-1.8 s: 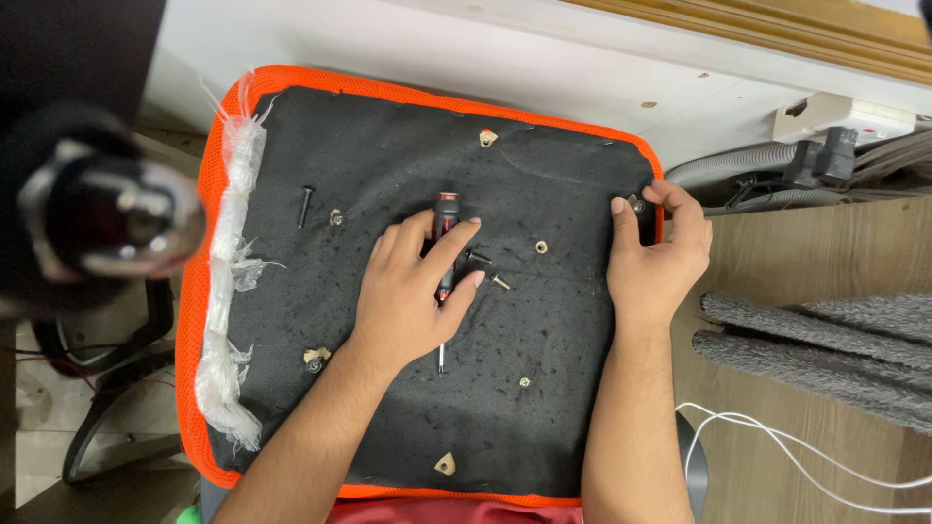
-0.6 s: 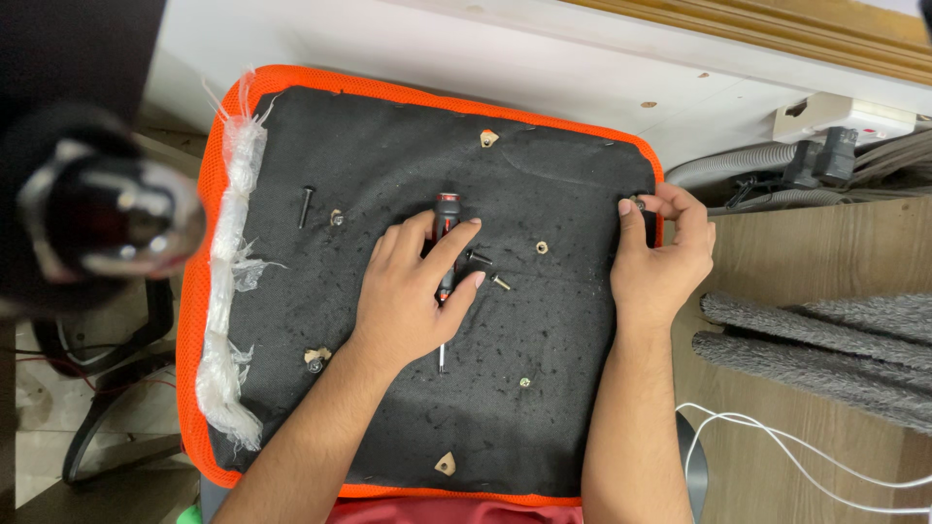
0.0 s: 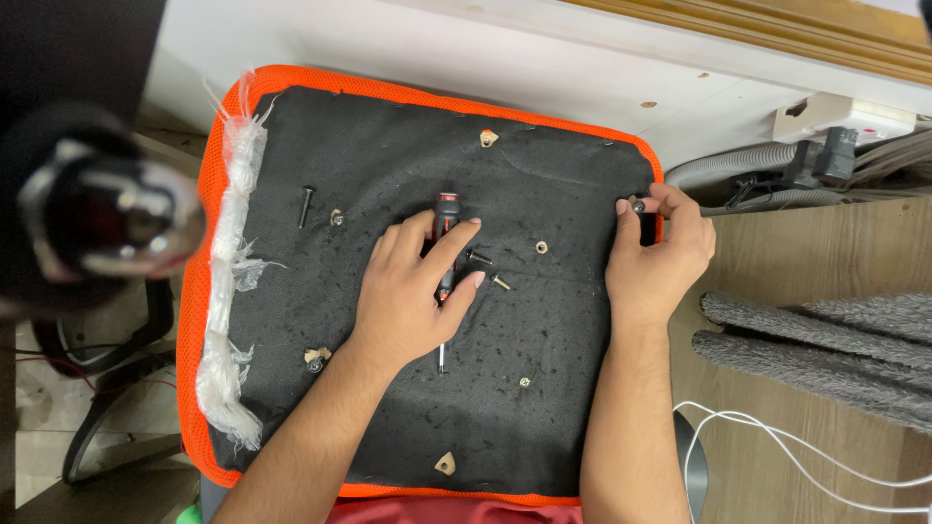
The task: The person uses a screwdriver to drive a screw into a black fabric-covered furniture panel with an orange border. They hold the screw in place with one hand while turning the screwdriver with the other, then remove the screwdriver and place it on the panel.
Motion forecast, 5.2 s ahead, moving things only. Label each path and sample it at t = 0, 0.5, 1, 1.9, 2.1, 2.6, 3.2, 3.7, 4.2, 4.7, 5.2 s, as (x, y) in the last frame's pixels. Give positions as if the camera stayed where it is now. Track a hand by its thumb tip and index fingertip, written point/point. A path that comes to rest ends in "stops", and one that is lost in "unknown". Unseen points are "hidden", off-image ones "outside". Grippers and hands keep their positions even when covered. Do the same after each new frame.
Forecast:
right hand: (624, 206)/(651, 189) (629, 207)/(657, 193) (630, 207)/(673, 181) (630, 206)/(676, 177) (625, 210)/(678, 181) (626, 209)/(677, 182) (630, 207)/(682, 179) (631, 208)/(676, 176) (629, 208)/(674, 177) (625, 211)/(679, 180) (625, 212)/(682, 179)

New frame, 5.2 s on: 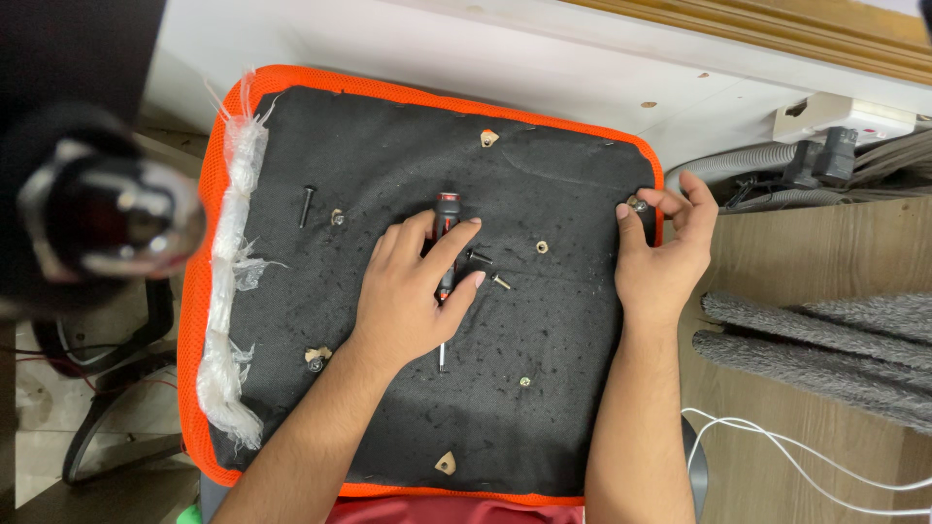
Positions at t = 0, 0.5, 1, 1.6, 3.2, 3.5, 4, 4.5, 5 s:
black round-head screw: (641, 207) (641, 207) (641, 207) (642, 205) (643, 205) (640, 208) (646, 204) (526, 241) (499, 269)
right hand: (625, 211)/(682, 177) (628, 209)/(681, 179) (631, 207)/(680, 177) (632, 208)/(679, 178) (631, 206)/(677, 177) (628, 211)/(667, 184) (632, 205)/(664, 180) (511, 235)/(520, 226) (511, 240)/(505, 231)

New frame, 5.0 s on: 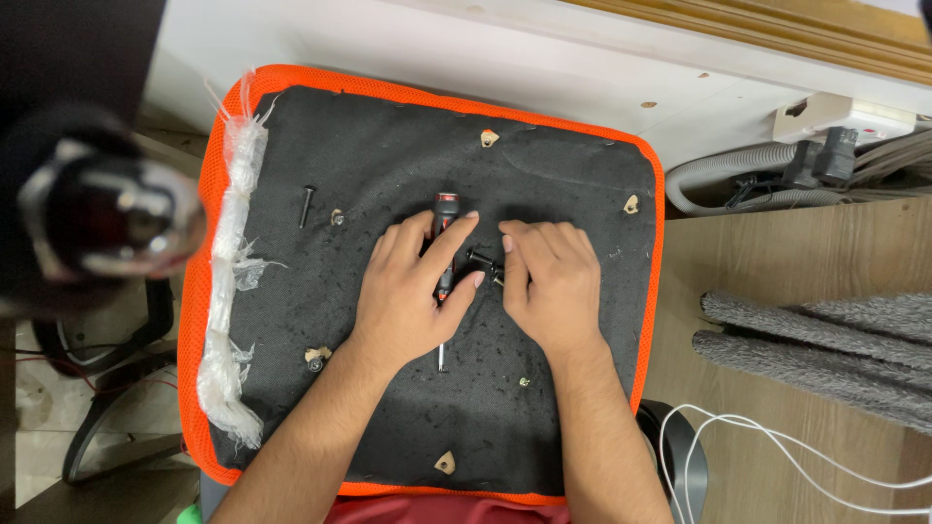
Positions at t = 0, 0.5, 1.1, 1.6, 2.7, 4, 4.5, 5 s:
red and black screwdriver: (446, 265) (464, 255) (525, 237) (577, 220) (652, 253) (659, 216) (659, 216) (689, 234)
short black screw: hidden hidden hidden (380, 279) (380, 279) (377, 281) (417, 274) (546, 259)
left hand: (480, 278)/(471, 215) (473, 283)/(457, 205) (447, 260)/(422, 207) (380, 226)/(361, 199) (334, 229)/(351, 189) (374, 295)/(378, 269) (415, 282)/(408, 265) (538, 274)/(548, 259)
right hand: (510, 239)/(503, 230) (478, 264)/(481, 229) (528, 239)/(527, 200) (571, 218)/(580, 189) (603, 244)/(648, 216) (640, 209)/(648, 190) (641, 211)/(646, 195) (671, 225)/(676, 206)

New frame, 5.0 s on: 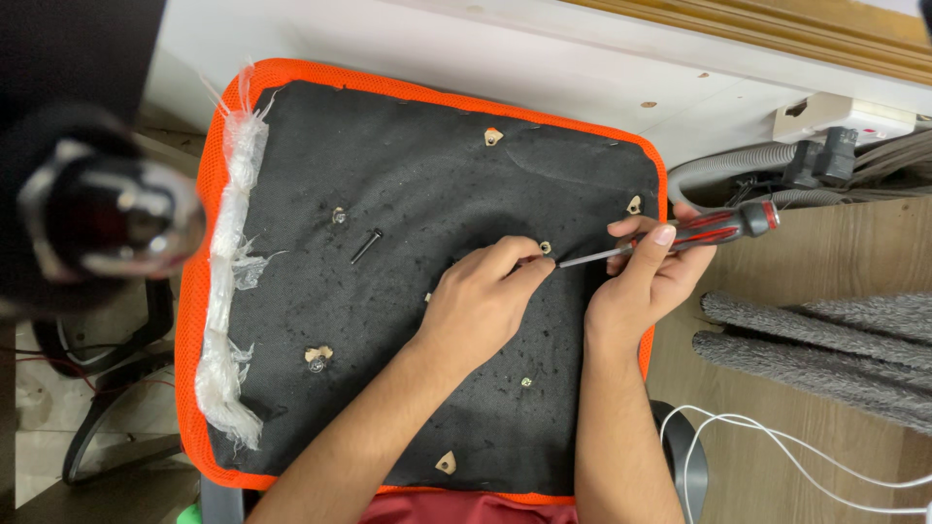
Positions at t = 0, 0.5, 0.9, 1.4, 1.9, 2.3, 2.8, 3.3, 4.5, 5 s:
red and black screwdriver: (687, 234) (721, 270) (714, 283) (656, 288) (638, 289) (629, 255) (640, 258) (603, 216) (611, 249) (607, 251)
left hand: (536, 275)/(547, 260) (545, 260)/(550, 249) (544, 252)/(549, 239) (550, 251)/(559, 192) (534, 250)/(566, 205) (532, 251)/(561, 215) (552, 252)/(551, 244) stops
right hand: (669, 226)/(674, 207) (704, 262)/(716, 239) (697, 280)/(717, 248) (612, 283)/(660, 242) (588, 291)/(622, 232) (577, 256)/(589, 220) (578, 248)/(596, 224) (560, 231)/(562, 225) (547, 238)/(561, 238) (549, 237)/(556, 234)

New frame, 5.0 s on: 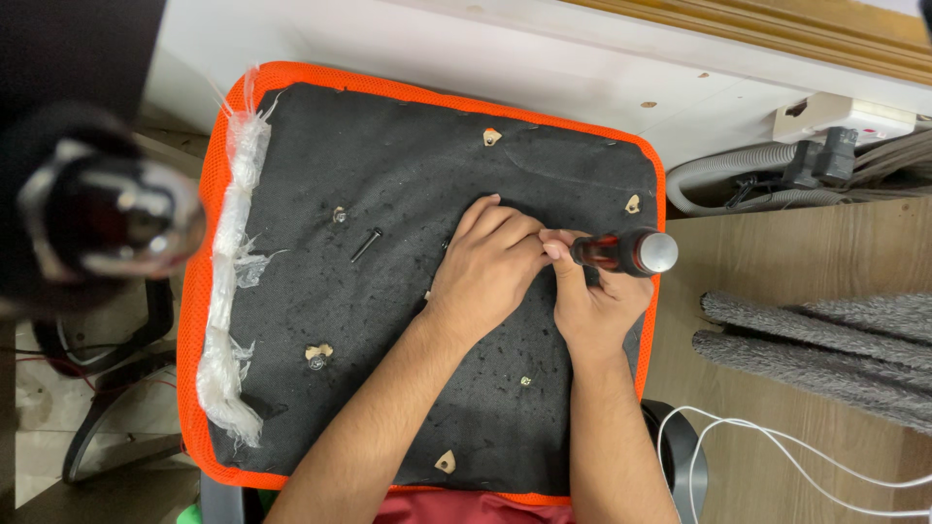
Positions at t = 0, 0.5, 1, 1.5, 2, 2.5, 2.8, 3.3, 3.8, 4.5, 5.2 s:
red and black screwdriver: (609, 252) (587, 245) (600, 233) (641, 236) (600, 236) (619, 233) (605, 245) (635, 244) (641, 239) (608, 220) (634, 225)
right hand: (551, 238)/(557, 234) (544, 239)/(561, 240) (552, 237)/(563, 241) (562, 233)/(566, 225) (553, 236)/(560, 239) (563, 234)/(566, 235) (557, 236)/(563, 236) (562, 236)/(575, 243) (564, 236)/(570, 235) (555, 232)/(565, 232) (560, 231)/(573, 235)

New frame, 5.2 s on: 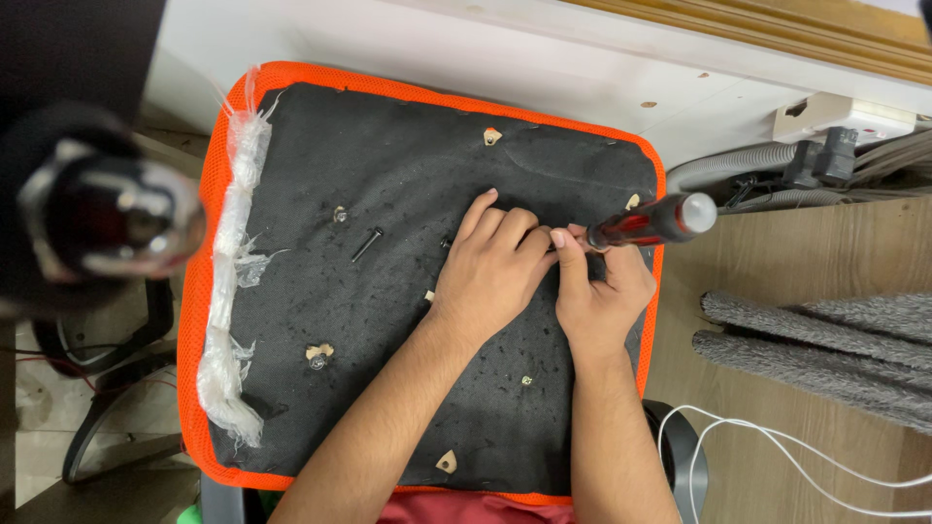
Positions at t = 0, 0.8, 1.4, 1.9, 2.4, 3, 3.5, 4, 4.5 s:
red and black screwdriver: (635, 226) (638, 220) (621, 237) (630, 243) (633, 237) (638, 232) (619, 241) (638, 230) (622, 225)

